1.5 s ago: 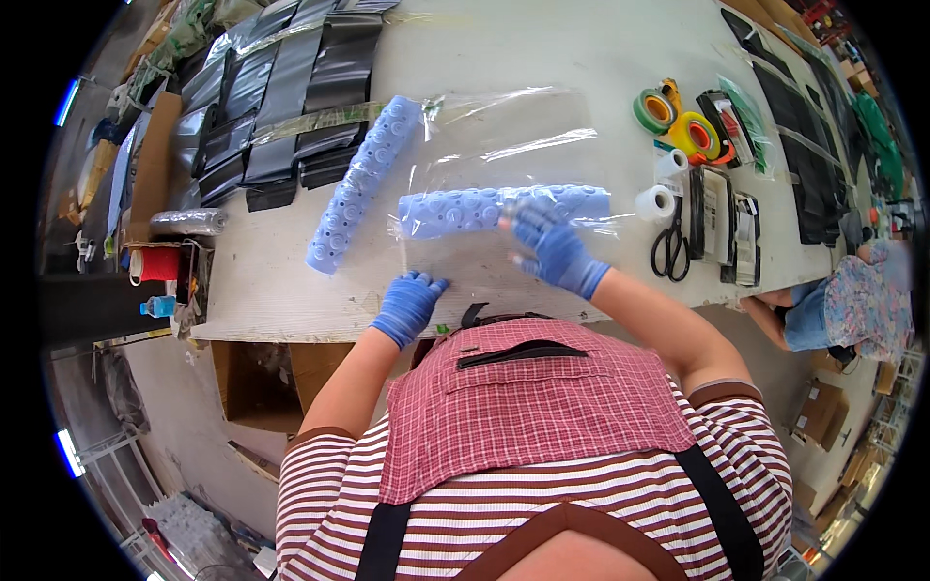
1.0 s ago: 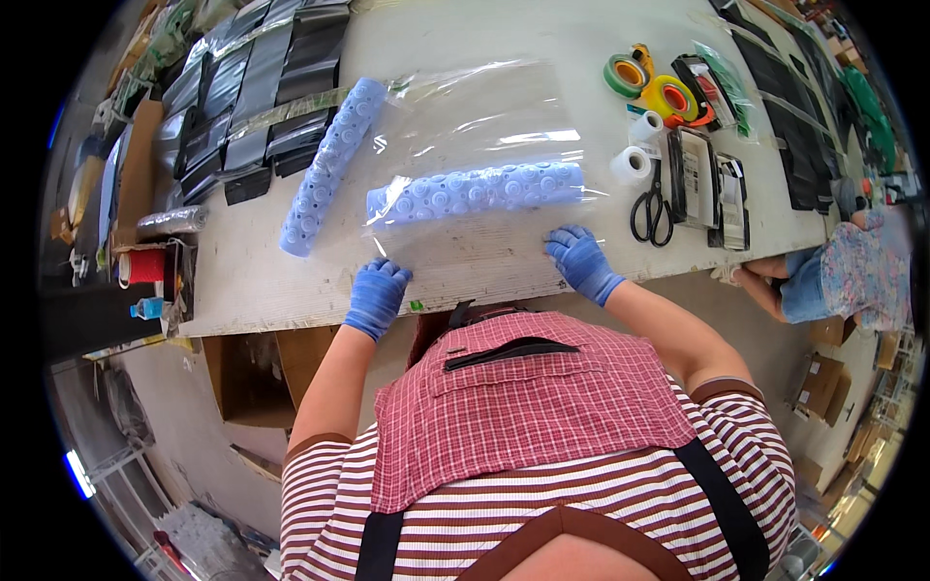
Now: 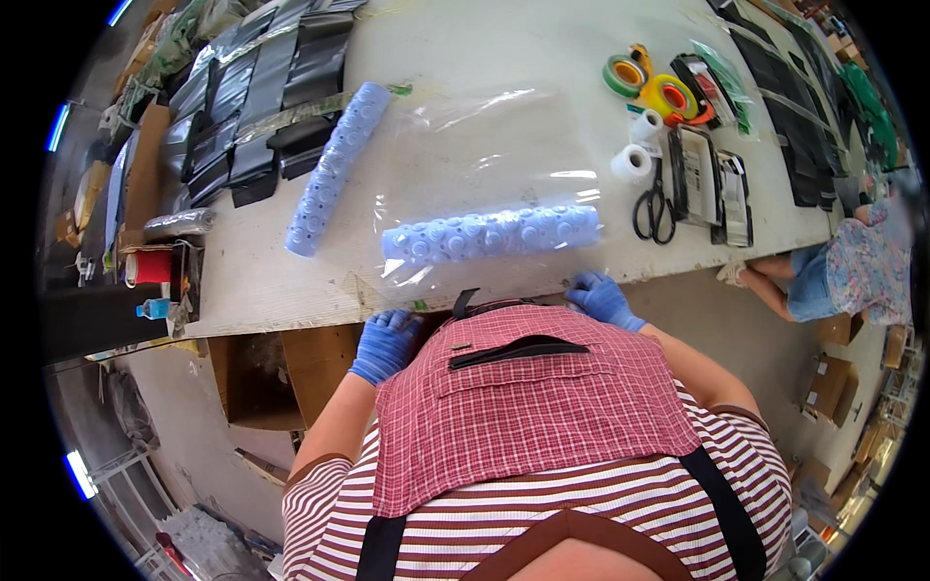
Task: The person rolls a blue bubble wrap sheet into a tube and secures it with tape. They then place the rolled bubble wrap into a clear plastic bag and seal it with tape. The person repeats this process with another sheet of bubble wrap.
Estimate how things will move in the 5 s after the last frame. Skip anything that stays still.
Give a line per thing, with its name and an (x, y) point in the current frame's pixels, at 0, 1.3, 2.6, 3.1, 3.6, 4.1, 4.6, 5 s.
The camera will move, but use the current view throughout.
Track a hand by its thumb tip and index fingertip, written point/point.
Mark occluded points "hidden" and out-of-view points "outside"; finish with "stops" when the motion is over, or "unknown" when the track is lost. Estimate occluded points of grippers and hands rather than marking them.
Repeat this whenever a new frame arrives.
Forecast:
rolled blue bubble mat: (491, 234) (481, 231) (487, 232) (468, 229) (484, 208) (471, 199) (471, 211) (470, 219)
clear plastic sheet: (487, 186) (481, 163) (487, 169) (470, 168) (478, 158) (468, 151) (466, 171) (463, 180)
left hand: (412, 336)/(418, 319) (380, 232)/(380, 228) (452, 242)/(455, 209) (412, 266)/(396, 230) (452, 236)/(448, 199) (438, 220)/(441, 172) (472, 210)/(477, 190) (470, 223)/(472, 192)
right hand: (570, 306)/(571, 295) (580, 217)/(581, 208) (537, 246)/(523, 204) (536, 240)/(529, 200) (521, 223)/(511, 183) (509, 214)/(501, 173) (465, 165)/(453, 151) (453, 175)/(428, 162)

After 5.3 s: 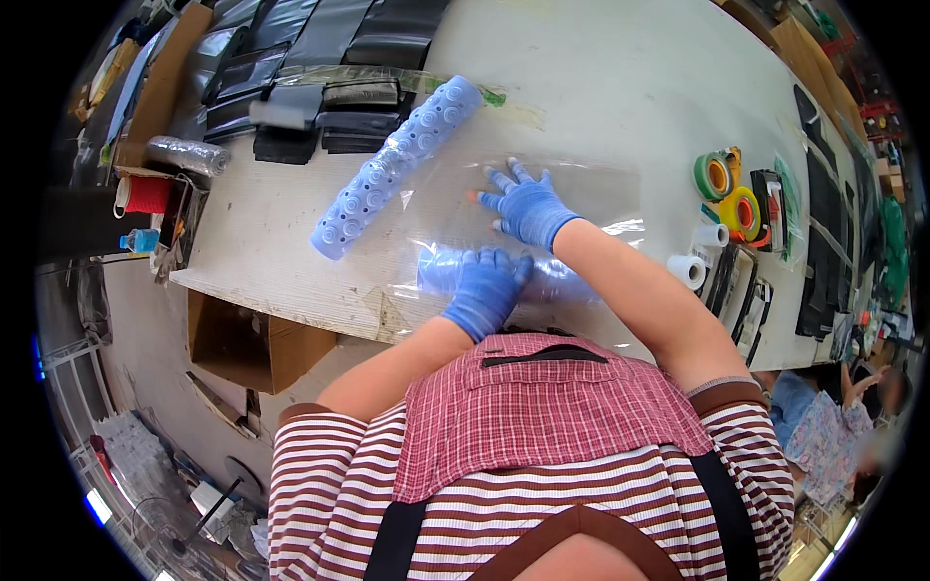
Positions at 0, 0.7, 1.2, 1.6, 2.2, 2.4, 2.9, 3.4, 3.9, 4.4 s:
rolled blue bubble mat: (511, 273) (530, 256) (525, 233) (516, 231) (527, 234) (544, 238) (535, 232) (536, 214) (533, 231) (558, 151)
clear plastic sheet: (520, 229) (539, 210) (527, 200) (520, 202) (527, 204) (546, 211) (547, 211) (541, 194) (535, 226) (559, 147)
left hand: (509, 282)/(520, 255) (491, 280)/(494, 234) (479, 267)/(489, 203) (518, 251)/(523, 208) (519, 251)/(525, 210) (526, 249)/(535, 209) (519, 255)/(529, 211) (526, 238)/(535, 183) (475, 231)/(496, 182) (493, 181)/(511, 141)
right hand: (495, 223)/(477, 192) (575, 286)/(569, 235) (572, 256)/(562, 222) (553, 184)/(544, 167) (543, 156)/(543, 153) (584, 62)/(579, 58) (623, 469)/(625, 466) (546, 226)/(558, 193) (553, 259)/(543, 210) (578, 171)/(588, 118)

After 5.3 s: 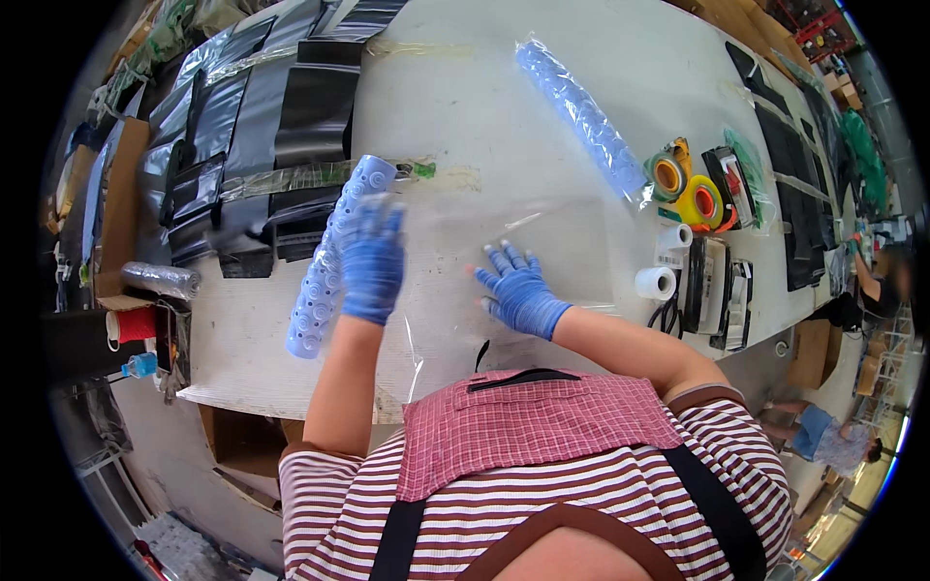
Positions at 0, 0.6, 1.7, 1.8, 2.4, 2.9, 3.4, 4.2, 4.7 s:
rolled blue bubble mat: (333, 254) (472, 222) (508, 338) (508, 338) (508, 338) (501, 331) (512, 338) (510, 333) (502, 331)
clear plastic sheet: (509, 290) (528, 298) (499, 305) (493, 306) (526, 302) (525, 305) (527, 328) (528, 292) (542, 304)
left hand: (396, 235)/(395, 197) (418, 330)/(397, 256) (476, 318)/(466, 274) (407, 288)/(387, 268) (450, 299)/(444, 270) (500, 355)/(511, 316) (508, 360)/(523, 326) (504, 362)/(521, 324) (500, 363)/(516, 322)
right hand: (486, 294)/(471, 262) (465, 280)/(457, 236) (558, 232)/(537, 197) (559, 231)/(539, 196) (552, 228)/(535, 194) (515, 296)/(490, 253) (518, 294)/(492, 249) (609, 339)/(620, 341) (602, 349)/(607, 351)

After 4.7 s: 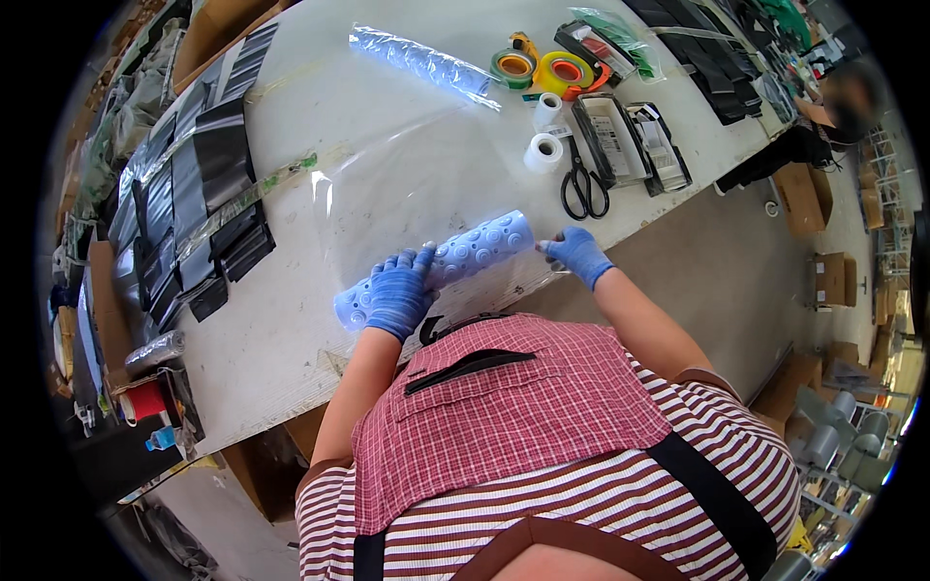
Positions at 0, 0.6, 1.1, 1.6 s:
rolled blue bubble mat: (434, 267) (430, 262) (428, 242) (437, 234)
clear plastic sheet: (429, 211) (416, 209) (411, 194) (407, 190)
left hand: (433, 292)/(430, 245) (445, 280)/(434, 258) (403, 220)/(403, 204) (394, 273)/(388, 232)
right hand: (539, 247)/(548, 250) (540, 223)/(534, 229) (459, 251)/(433, 223) (488, 234)/(465, 193)

